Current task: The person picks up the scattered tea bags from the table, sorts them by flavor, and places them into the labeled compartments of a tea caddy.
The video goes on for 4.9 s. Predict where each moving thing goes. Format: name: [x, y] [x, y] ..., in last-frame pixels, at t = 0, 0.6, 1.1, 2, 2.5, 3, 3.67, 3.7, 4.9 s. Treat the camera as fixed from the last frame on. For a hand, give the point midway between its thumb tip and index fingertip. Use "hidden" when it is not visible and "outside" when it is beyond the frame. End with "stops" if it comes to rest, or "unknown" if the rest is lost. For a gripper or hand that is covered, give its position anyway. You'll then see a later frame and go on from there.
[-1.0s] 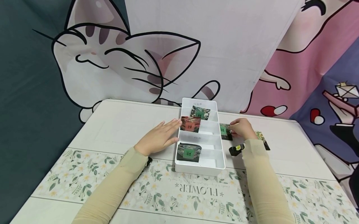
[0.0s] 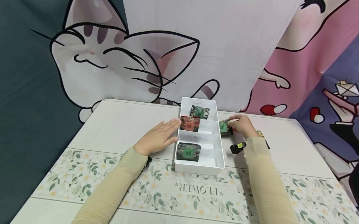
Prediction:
dark green tea bag: [225, 128] [225, 128] [225, 126] [228, 119] [231, 117] [231, 114] [221, 116] [220, 116] [202, 123]
right hand: [229, 122] [231, 121] [233, 119] [240, 115] [244, 113] [243, 110] [234, 110] [233, 110] [214, 117]

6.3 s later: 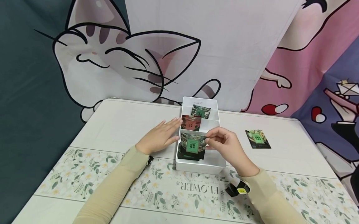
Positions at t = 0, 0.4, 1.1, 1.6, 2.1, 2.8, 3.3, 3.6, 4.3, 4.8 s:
dark green tea bag: [193, 145] [194, 154] [192, 153] stops
right hand: [206, 139] [201, 146] [198, 148] [200, 150] [202, 149] [206, 145] [215, 137] [224, 131] [241, 124] [248, 125]

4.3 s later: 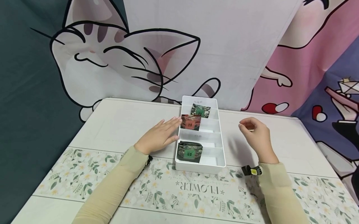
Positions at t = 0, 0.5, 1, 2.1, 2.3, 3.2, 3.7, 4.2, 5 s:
yellow-green tea bag: [258, 138] [258, 138] [258, 138] [257, 138] [257, 138] [253, 137] [251, 137] [249, 133] [241, 125]
right hand: [241, 124] [249, 124] [254, 125] [261, 132] [261, 133] [259, 131] [256, 129] [255, 124] [251, 117]

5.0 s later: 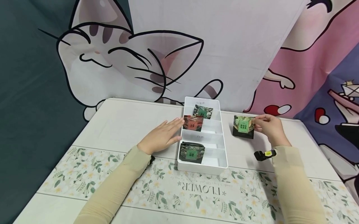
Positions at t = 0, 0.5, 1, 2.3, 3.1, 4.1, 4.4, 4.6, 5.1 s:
yellow-green tea bag: [243, 126] [241, 119] [237, 112] [226, 98] [216, 96] [205, 100] [204, 102] [203, 103] [203, 105]
right hand: [254, 119] [252, 113] [248, 106] [236, 91] [225, 90] [214, 96] [213, 97] [211, 98] [212, 101]

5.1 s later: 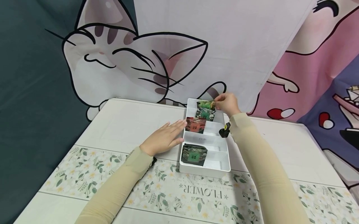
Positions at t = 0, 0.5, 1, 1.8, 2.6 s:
right hand: [215, 102] [214, 104] [215, 105] [217, 103] [227, 103]

